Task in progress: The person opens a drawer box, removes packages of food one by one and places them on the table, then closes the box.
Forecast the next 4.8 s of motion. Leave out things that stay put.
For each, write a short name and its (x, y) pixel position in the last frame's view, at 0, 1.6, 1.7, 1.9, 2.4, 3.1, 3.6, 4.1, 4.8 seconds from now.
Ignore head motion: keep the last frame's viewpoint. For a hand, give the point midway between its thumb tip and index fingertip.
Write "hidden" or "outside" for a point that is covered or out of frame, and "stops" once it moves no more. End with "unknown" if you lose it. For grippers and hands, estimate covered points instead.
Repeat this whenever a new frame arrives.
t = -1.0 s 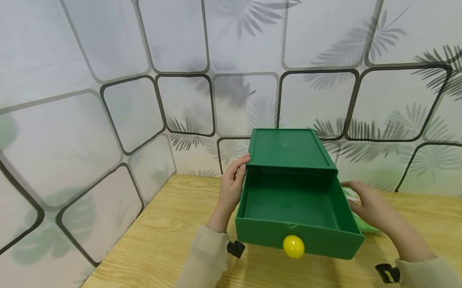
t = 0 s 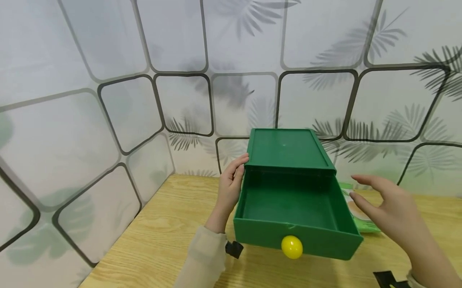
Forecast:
green drawer with yellow knob: (292, 211) (292, 211) (292, 211) (292, 211) (291, 212) (290, 212) (291, 210) (291, 204) (290, 194)

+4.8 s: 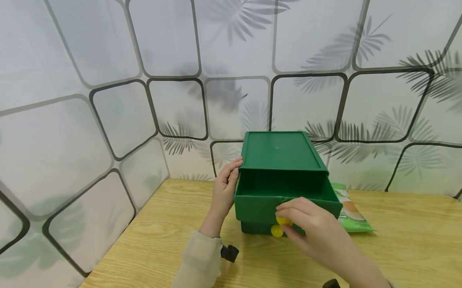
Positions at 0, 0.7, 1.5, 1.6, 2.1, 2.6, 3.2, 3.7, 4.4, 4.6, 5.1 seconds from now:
green drawer with yellow knob: (284, 196) (284, 188) (283, 185) stops
right hand: (276, 223) (278, 207) (277, 197) (277, 197) (276, 194) (276, 190) (276, 189) (279, 188) (274, 206) (275, 211) (270, 216)

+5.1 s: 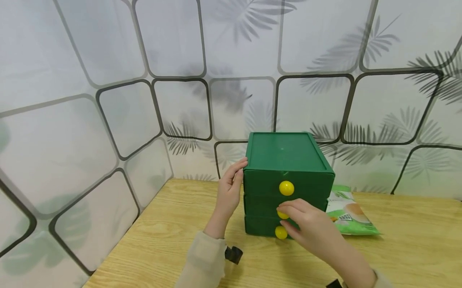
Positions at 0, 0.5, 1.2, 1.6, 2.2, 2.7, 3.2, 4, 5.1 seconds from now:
green drawer with yellow knob: (285, 207) (285, 208) (285, 207) (285, 208) (284, 208) (285, 210) (285, 211) (285, 212) (286, 217)
right hand: (275, 218) (280, 217) (280, 215) (280, 215) (280, 215) (281, 218) (281, 220) (282, 222) (283, 231)

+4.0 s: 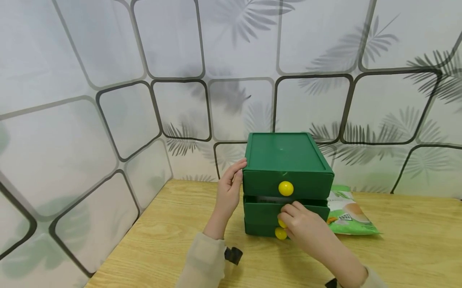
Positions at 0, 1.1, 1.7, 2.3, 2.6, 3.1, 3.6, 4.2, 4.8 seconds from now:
green drawer with yellow knob: (285, 213) (286, 218) (287, 220) (288, 223) (288, 225) (288, 226) (289, 228) (290, 230) (290, 232)
right hand: (282, 223) (283, 231) (283, 236) (285, 243) (280, 245) (284, 251) (283, 254) (285, 261) (283, 266)

